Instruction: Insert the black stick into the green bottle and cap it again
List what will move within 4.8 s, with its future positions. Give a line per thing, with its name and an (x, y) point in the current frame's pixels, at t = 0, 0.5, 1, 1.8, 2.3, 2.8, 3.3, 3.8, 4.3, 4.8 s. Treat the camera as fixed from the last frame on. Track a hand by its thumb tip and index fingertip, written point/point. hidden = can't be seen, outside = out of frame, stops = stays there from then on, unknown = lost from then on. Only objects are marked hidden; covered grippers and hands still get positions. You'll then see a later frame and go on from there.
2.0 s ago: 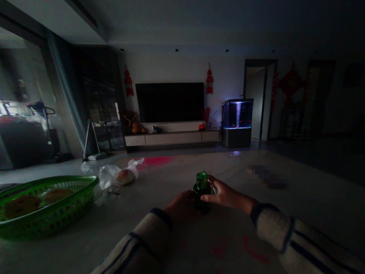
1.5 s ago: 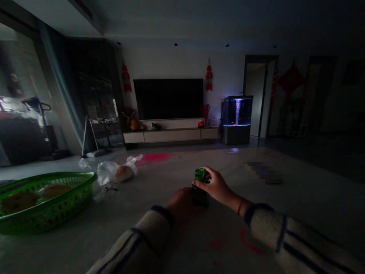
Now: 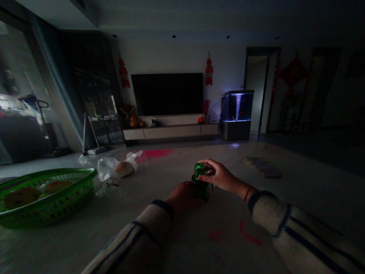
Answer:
dark green bottle: (200, 187) (200, 187) (200, 187) (200, 184) (193, 182) (198, 184) stops
shiny green cap: (200, 170) (200, 170) (199, 170) (205, 169) (195, 163) (204, 169) (205, 171) stops
left hand: (202, 203)/(198, 189) (203, 203)/(199, 188) (205, 202)/(199, 178) (208, 195)/(203, 178) (205, 184)/(196, 175) (209, 193)/(201, 179) (209, 195)/(200, 180) stops
right hand: (199, 179)/(198, 164) (200, 178)/(199, 167) (196, 181)/(197, 164) (198, 173)/(202, 159) (202, 171)/(204, 159) (198, 177)/(202, 162) (202, 167)/(205, 161) (206, 172)/(206, 167) (211, 171)/(204, 162) (200, 171)/(208, 167)

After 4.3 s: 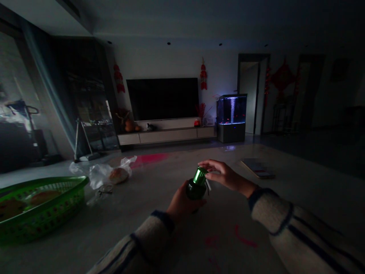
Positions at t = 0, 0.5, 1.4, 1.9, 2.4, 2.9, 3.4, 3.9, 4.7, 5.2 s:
right hand: (205, 175)/(198, 166) (194, 175)/(203, 172) (200, 172)/(202, 166) (200, 175)/(200, 170) (199, 176)/(200, 164) (200, 177)/(201, 164) (197, 178)/(199, 164) (202, 179)/(199, 164) (200, 177)/(199, 165) (199, 179)/(200, 165)

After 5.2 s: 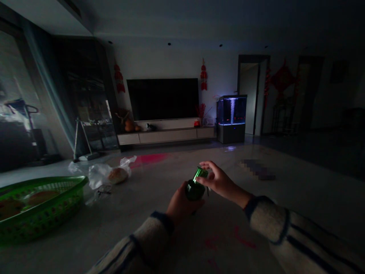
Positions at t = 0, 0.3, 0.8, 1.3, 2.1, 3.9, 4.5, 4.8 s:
dark green bottle: (194, 191) (194, 191) (194, 190) (194, 189) (191, 185) hidden (188, 187) (188, 187)
shiny green cap: (201, 175) (201, 175) (201, 176) (203, 169) (208, 165) (206, 169) (203, 176) (200, 178)
left hand: (203, 202)/(195, 187) (203, 202)/(195, 188) (203, 202)/(195, 187) (203, 201)/(195, 186) (202, 193)/(192, 181) unknown
right hand: (199, 180)/(200, 166) (198, 181)/(199, 168) (199, 183)/(198, 169) (202, 175)/(203, 161) (205, 169)/(207, 159) (204, 174)/(205, 164) (201, 176)/(201, 171) (200, 178)/(200, 173)

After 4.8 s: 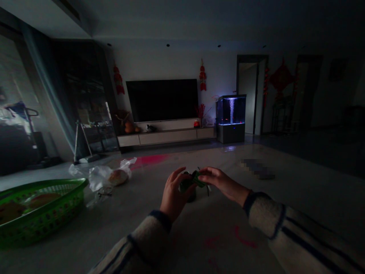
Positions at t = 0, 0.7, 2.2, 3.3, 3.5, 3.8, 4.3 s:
shiny green cap: (199, 179) (198, 181) (225, 177) stops
thin black stick: (205, 183) (205, 183) (205, 183) (202, 178) (201, 180) (205, 165) (211, 177)
left hand: (193, 185)/(191, 178) (191, 184)/(191, 180) (188, 188)/(180, 172) (189, 189)/(177, 172) (189, 189)/(178, 172) (188, 186)/(178, 171) (184, 180)/(182, 173)
right hand: (198, 178)/(199, 174) (199, 185)/(199, 175) (210, 187)/(206, 188) (204, 193)/(205, 196) (204, 184)/(203, 187) (218, 157)/(220, 157) (227, 155)/(227, 156)

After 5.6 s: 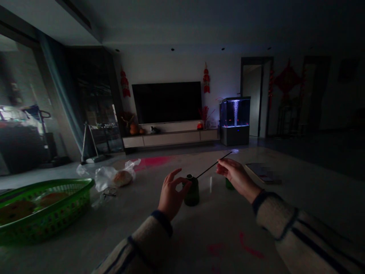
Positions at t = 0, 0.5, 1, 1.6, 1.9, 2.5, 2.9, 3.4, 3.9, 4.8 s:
thin black stick: (212, 167) (213, 167) (221, 163) (213, 161) (210, 159) (188, 167) stops
short white stick: (210, 184) (210, 184) (210, 184) (210, 184) (210, 184) (211, 184) (207, 185) (206, 166) (201, 168) (193, 170)
left hand: (189, 183)/(189, 184) (189, 184)/(188, 181) (193, 190)/(190, 175) (192, 189)/(191, 177) (193, 189)/(192, 176) (193, 189)/(190, 175) (194, 189)/(188, 175) (194, 191)/(189, 176) stops
right hand: (220, 161)/(220, 163) (215, 167)/(215, 169) (224, 161)/(225, 163) (215, 159)/(216, 162) (205, 164)/(206, 166) (210, 185)/(210, 183) (214, 187)/(210, 183) (215, 161)/(215, 159) (210, 164)/(208, 162) (200, 177)/(195, 166)

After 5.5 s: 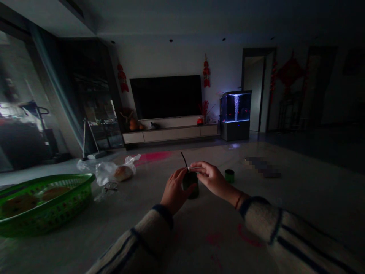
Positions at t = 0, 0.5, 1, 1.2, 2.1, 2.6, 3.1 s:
left hand: (193, 185)/(190, 170) (195, 190)/(191, 169) (194, 190)/(190, 167) (192, 190)/(186, 167) (188, 198)/(189, 193) (184, 199)/(183, 188) (183, 197)/(183, 188)
right hand: (197, 175)/(192, 166) (197, 176)/(191, 167) (200, 174)/(193, 167) (204, 173)/(199, 166) (196, 201)/(194, 184) (193, 201)/(190, 181) (191, 199)/(191, 179)

